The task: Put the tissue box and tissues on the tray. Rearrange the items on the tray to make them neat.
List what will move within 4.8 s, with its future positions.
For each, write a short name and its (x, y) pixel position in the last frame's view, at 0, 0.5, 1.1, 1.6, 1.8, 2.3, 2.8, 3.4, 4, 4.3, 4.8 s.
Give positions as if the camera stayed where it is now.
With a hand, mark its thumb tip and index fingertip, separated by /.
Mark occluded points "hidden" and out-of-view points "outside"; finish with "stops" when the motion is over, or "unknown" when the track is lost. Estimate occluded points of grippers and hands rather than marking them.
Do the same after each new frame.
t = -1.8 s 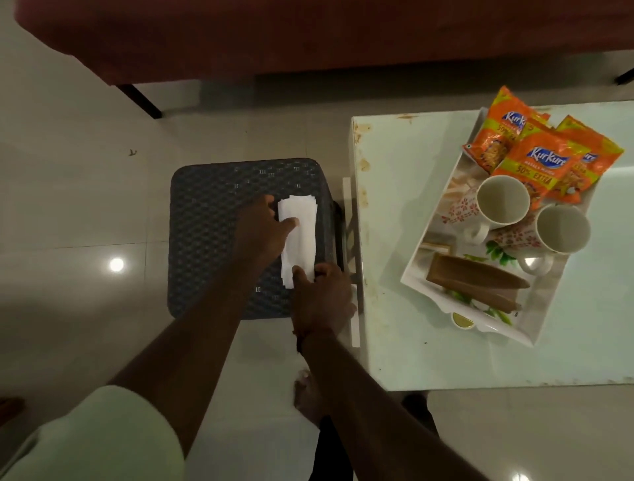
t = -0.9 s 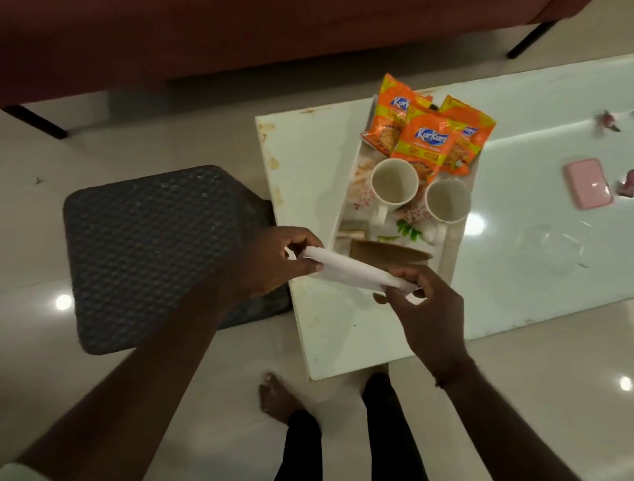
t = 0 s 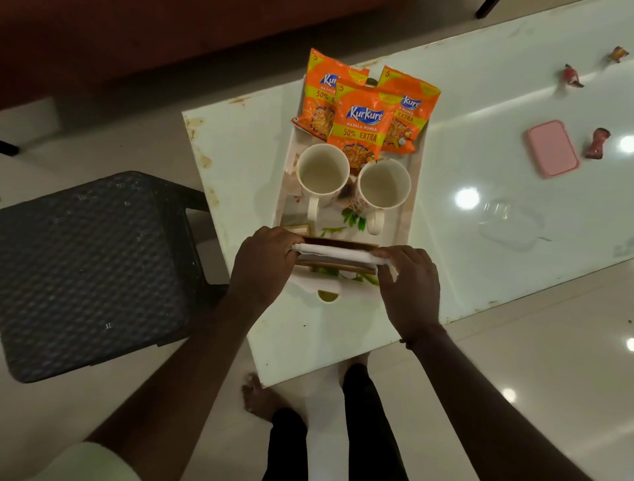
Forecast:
stack of white tissues: (339, 255) (316, 185) stops
white serving tray: (349, 196) (349, 196) (349, 196) (349, 196) (349, 196) (350, 199) (352, 191) (374, 150) (374, 157) stops
left hand: (295, 247)/(299, 239) (286, 263)/(283, 232) (335, 263)/(295, 218) (328, 278)/(285, 286) (321, 294)/(300, 297) (326, 303)/(322, 297) (313, 290)/(313, 283) (261, 198)/(267, 192) (269, 191)/(273, 187) (268, 190)/(272, 187) (316, 151)/(284, 131)
right hand: (381, 269)/(376, 254) (381, 274)/(398, 240) (414, 233)/(439, 175) (430, 95)/(434, 58) (397, 65)/(395, 41) (365, 73)/(369, 85) (393, 83)/(391, 82) (475, 103)/(465, 107) (475, 118)/(465, 123) (474, 118)/(462, 125) (486, 117)/(504, 88)

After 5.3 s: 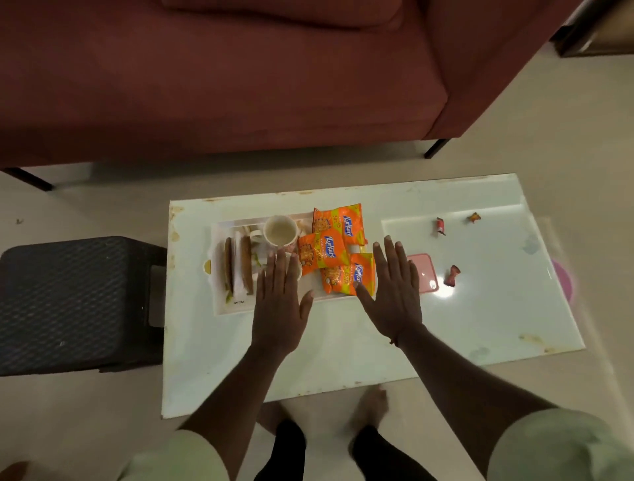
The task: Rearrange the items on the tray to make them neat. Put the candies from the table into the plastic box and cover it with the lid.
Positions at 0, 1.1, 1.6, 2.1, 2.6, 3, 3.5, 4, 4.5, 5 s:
red wrapped candy: (453, 276) (453, 276) (453, 276) (453, 247) hidden hidden hidden hidden hidden (441, 318)
red wrapped candy: (440, 226) (440, 226) (440, 226) (440, 226) (438, 226) hidden hidden hidden hidden (433, 303)
orange wrapped candy: (474, 217) (474, 217) (474, 217) (474, 217) (474, 217) (475, 216) (462, 222) (463, 243) (430, 318) (435, 310)
clear plastic box: (386, 325) (386, 325) (386, 325) (408, 315) (414, 314) (416, 312) (420, 310) (418, 309) (422, 310) (422, 316)
left hand: (309, 289)/(290, 257) (441, 335)/(395, 300) (429, 337)/(385, 302) (444, 326)/(403, 290) (444, 325)/(406, 288) (445, 324)/(406, 287) (447, 324)/(411, 285) (448, 329)/(407, 284) (444, 332)/(410, 281) (438, 337)/(406, 285)
right hand: (355, 281)/(378, 246) (464, 298)/(485, 264) (454, 288)/(452, 263) (453, 249)/(451, 244) (439, 231)/(437, 226) (474, 218)/(468, 213) (467, 225)/(466, 223) (461, 246)/(460, 240) (432, 325)/(425, 319) (441, 289)/(444, 273)

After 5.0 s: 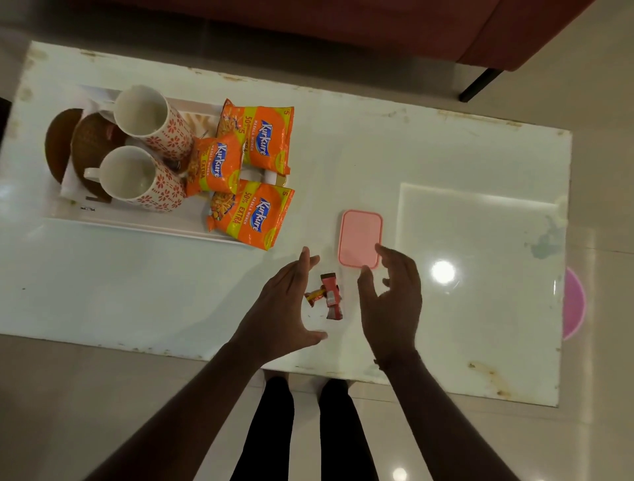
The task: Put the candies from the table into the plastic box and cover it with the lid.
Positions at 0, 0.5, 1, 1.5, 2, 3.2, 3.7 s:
clear plastic box: (325, 300) (330, 304) (326, 301) (329, 309) (332, 310) (331, 306) (320, 248)
pink plastic lid: (360, 239) (360, 231) (365, 291) (333, 297) (334, 302) (332, 301) (322, 243)
left hand: (336, 335)/(312, 248) (339, 339)/(321, 254) (324, 324)/(313, 265) (310, 306)/(306, 288) (310, 304)/(305, 294) (315, 293)/(297, 287) (298, 264)/(296, 261)
right hand: (363, 269)/(378, 247) (337, 236)/(370, 224) (388, 296)/(390, 276) (358, 297)/(357, 287) (357, 303)/(359, 294) (345, 294)/(359, 287) (339, 263)/(342, 253)

